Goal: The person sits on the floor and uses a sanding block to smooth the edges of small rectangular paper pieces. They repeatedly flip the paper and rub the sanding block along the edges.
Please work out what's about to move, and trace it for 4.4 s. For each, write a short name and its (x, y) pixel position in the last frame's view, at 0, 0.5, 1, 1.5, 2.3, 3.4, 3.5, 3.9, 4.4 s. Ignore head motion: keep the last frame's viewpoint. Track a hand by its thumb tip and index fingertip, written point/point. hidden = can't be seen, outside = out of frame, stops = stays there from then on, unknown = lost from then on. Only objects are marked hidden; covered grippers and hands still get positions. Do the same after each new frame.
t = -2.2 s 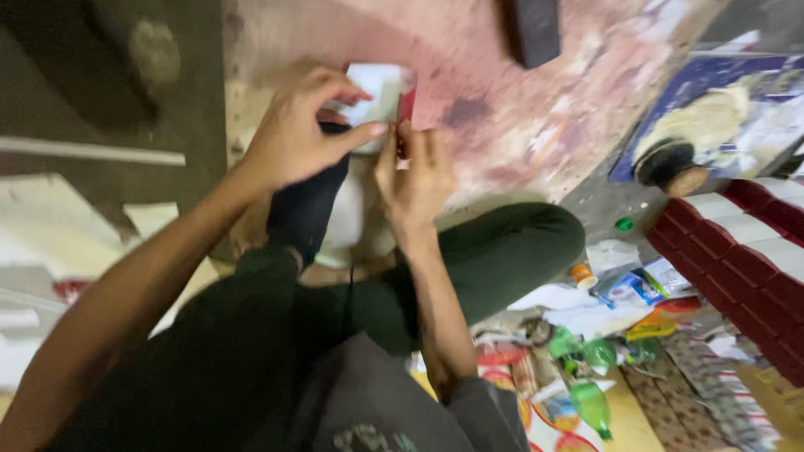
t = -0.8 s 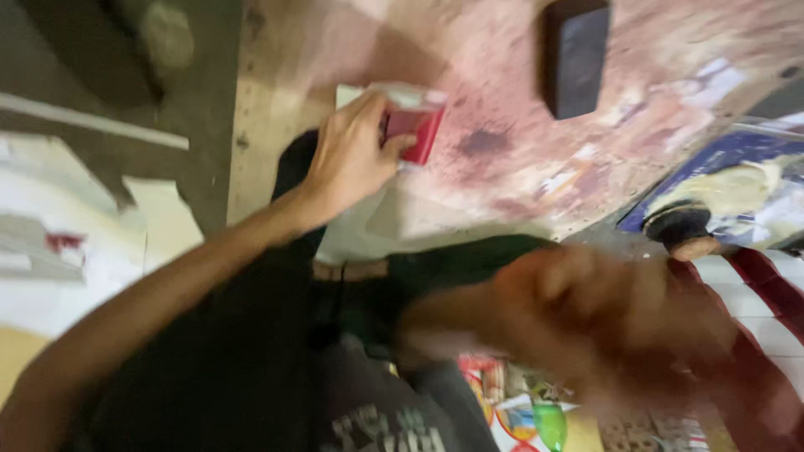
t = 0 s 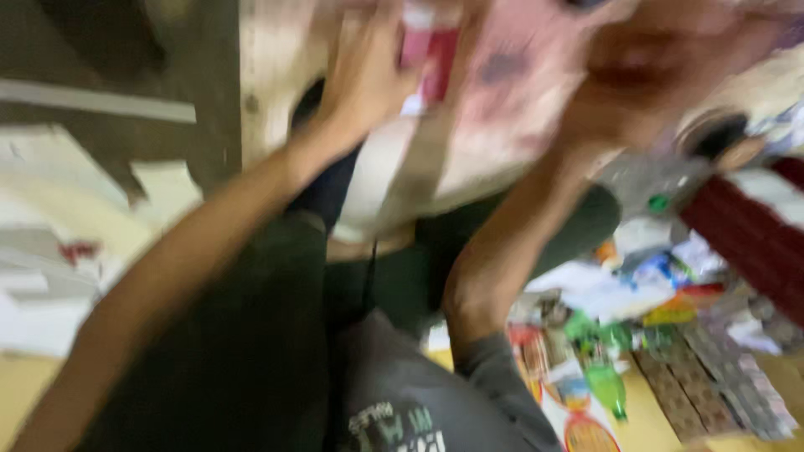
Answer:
dark rectangular sanding block: outside outside outside outside hidden (450, 28) (458, 27) (491, 44) outside
stack of red-and-white paper pieces: (425, 60) (418, 55) (412, 50) (410, 51) (410, 49) (389, 47) (393, 43) (405, 51) (418, 48)
right hand: (673, 44)/(675, 15) (639, 123)/(625, 104) (423, 76)/(437, 81) (537, 78)/(567, 64) outside (456, 47)/(500, 19) (453, 40)/(491, 14) (471, 45)/(513, 17) (503, 27)/outside

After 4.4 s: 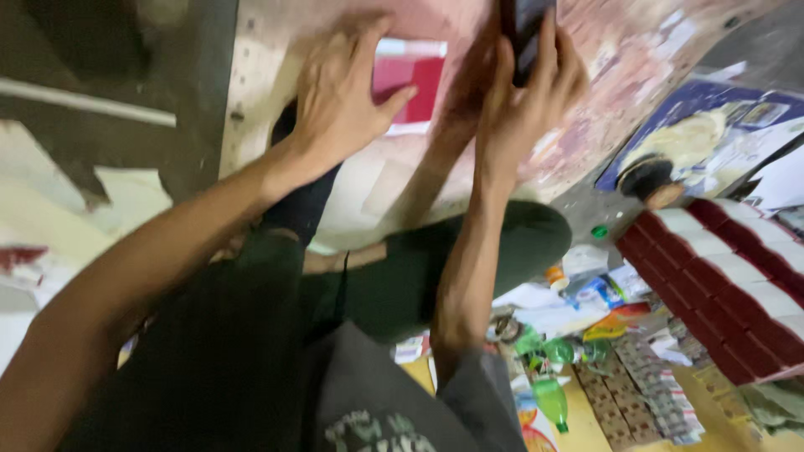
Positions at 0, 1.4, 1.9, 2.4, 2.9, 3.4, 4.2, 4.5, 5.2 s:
dark rectangular sanding block: (528, 31) (556, 37) stops
stack of red-and-white paper pieces: (402, 83) outside hidden hidden hidden hidden hidden hidden hidden
stack of red-and-white paper pieces: hidden hidden (380, 98) (337, 131) (360, 111) (381, 75) (381, 74) (387, 87) (378, 82)
left hand: (407, 97)/(378, 18) outside (322, 116)/(318, 65) (288, 136)/(322, 122) (309, 134)/(338, 111) (354, 125)/(357, 83) (388, 125)/(416, 95) (365, 163)/(415, 117) (375, 153)/(415, 109)
right hand: (479, 74)/(515, 50) outside (387, 111)/(401, 78) (379, 172)/(375, 102) (399, 122)/(393, 122) (400, 115)/(411, 97) (380, 119)/(397, 81) (416, 112)/(431, 80) (519, 26)/outside

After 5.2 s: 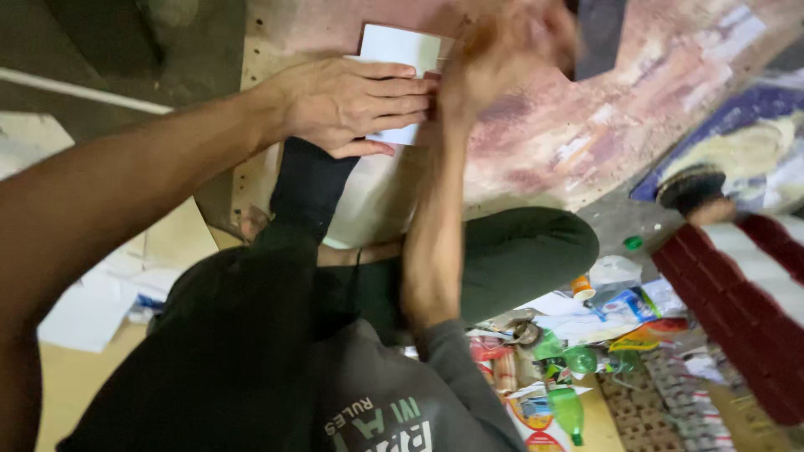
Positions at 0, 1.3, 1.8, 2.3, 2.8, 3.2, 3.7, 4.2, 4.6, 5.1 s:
dark rectangular sanding block: (598, 35) (598, 35) (598, 35) (598, 35) (593, 36) (483, 63) (440, 71) (480, 49) (589, 41) (589, 41)
stack of red-and-white paper pieces: (396, 78) (404, 78) (398, 84) (413, 82) (415, 80) (404, 78) (397, 73) (404, 79) (410, 108) (405, 88)
left hand: (390, 152)/(434, 108) (377, 199)/(431, 137) (381, 143)/(384, 73) (412, 150)/(464, 75) (419, 151)/(464, 76) (397, 147)/(403, 54) (395, 143)/(391, 31) (395, 142)/(378, 42) (434, 84)/(450, 45) (399, 107)/(395, 44)
right hand: (544, 23)/outside (567, 85)/(594, 61) (414, 114)/(436, 94) (464, 126)/(498, 115) (558, 13)/outside (476, 74)/(520, 45) (442, 86)/(489, 58) (468, 72)/(498, 41) (444, 108)/(488, 68) (426, 103)/(444, 79)

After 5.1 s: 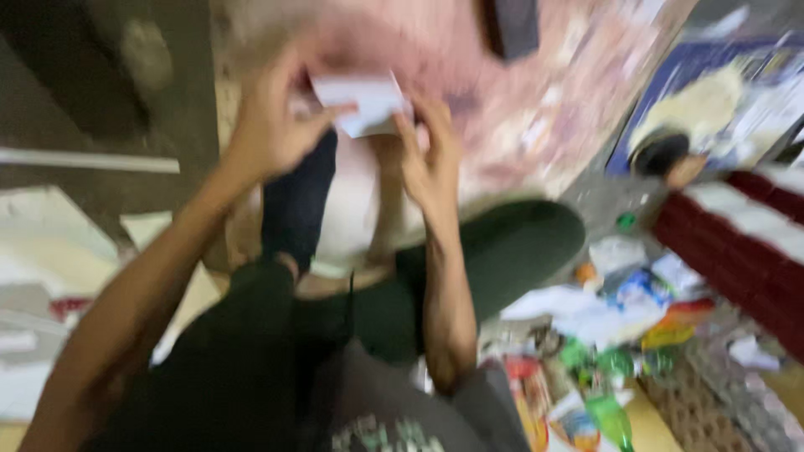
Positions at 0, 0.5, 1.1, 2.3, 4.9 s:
stack of red-and-white paper pieces: (361, 103) (380, 116) (379, 96) (339, 91) (366, 102)
left hand: (353, 115)/(338, 61) (354, 126)/(359, 92) (343, 97)/(333, 72) (322, 117)/(307, 101) (338, 100)/(327, 92)
right hand: (387, 116)/(398, 92) (378, 122)/(440, 84) (415, 115)/(425, 103) (341, 141)/(348, 99) (374, 117)/(387, 125)

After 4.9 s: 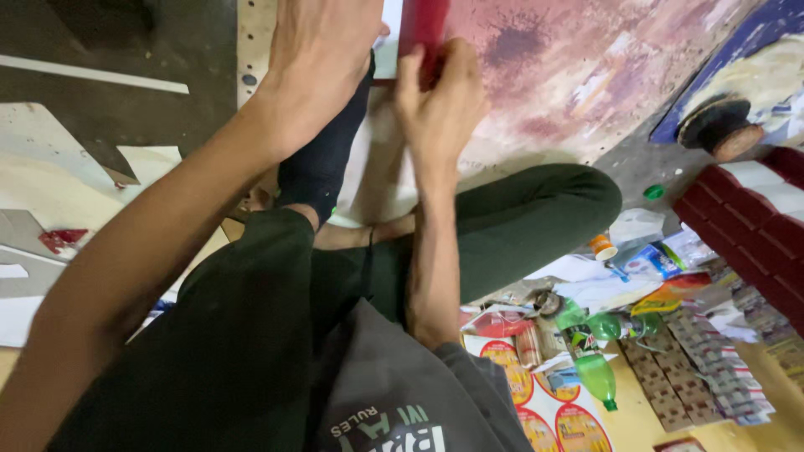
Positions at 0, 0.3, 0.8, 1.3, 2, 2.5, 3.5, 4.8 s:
dark rectangular sanding block: outside outside outside outside (502, 31) (479, 10) outside outside
stack of red-and-white paper pieces: (411, 31) (398, 13) (399, 23) (407, 17) (405, 13) (398, 9) (403, 22) (356, 86)
left hand: (378, 25)/(367, 13) (379, 119)/(428, 54) (386, 129)/(427, 47) (399, 122)/(422, 40) (397, 113)/(413, 33) (382, 109)/(395, 28) (411, 73)/outside (303, 94)/(355, 67)
right hand: (416, 51)/(429, 62) (430, 56)/(454, 37) outside unknown

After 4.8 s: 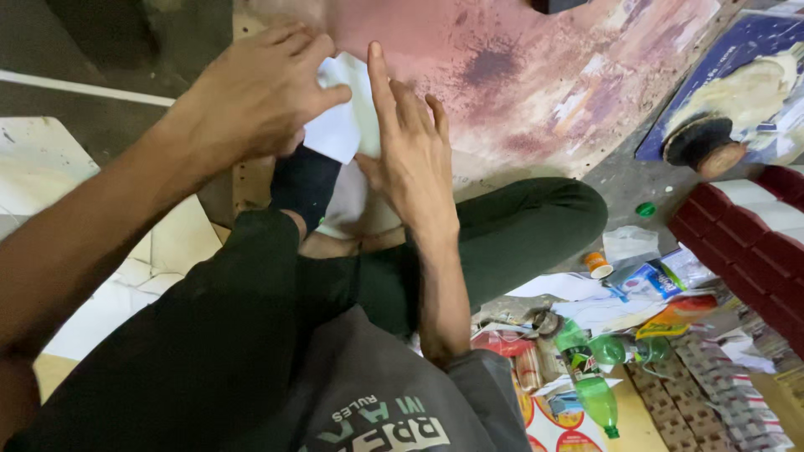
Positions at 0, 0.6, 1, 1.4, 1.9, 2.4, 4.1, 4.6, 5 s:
stack of red-and-white paper pieces: (342, 107) (407, 66) (393, 45) (367, 50) (375, 55) (394, 56) hidden (364, 39) (382, 48)
left hand: (293, 115)/(340, 89) (357, 110)/(380, 62) (365, 102)/(376, 48) (351, 72)/(338, 50) (374, 74)/(359, 59) (402, 76)/(386, 60) unknown
right hand: (363, 154)/(384, 58) (436, 93)/(444, 96) (422, 91)/(429, 70) (354, 96)/(365, 74) (378, 102)/(394, 54) (422, 98)/(427, 51) (482, 38)/(477, 44) (392, 79)/(412, 67) outside

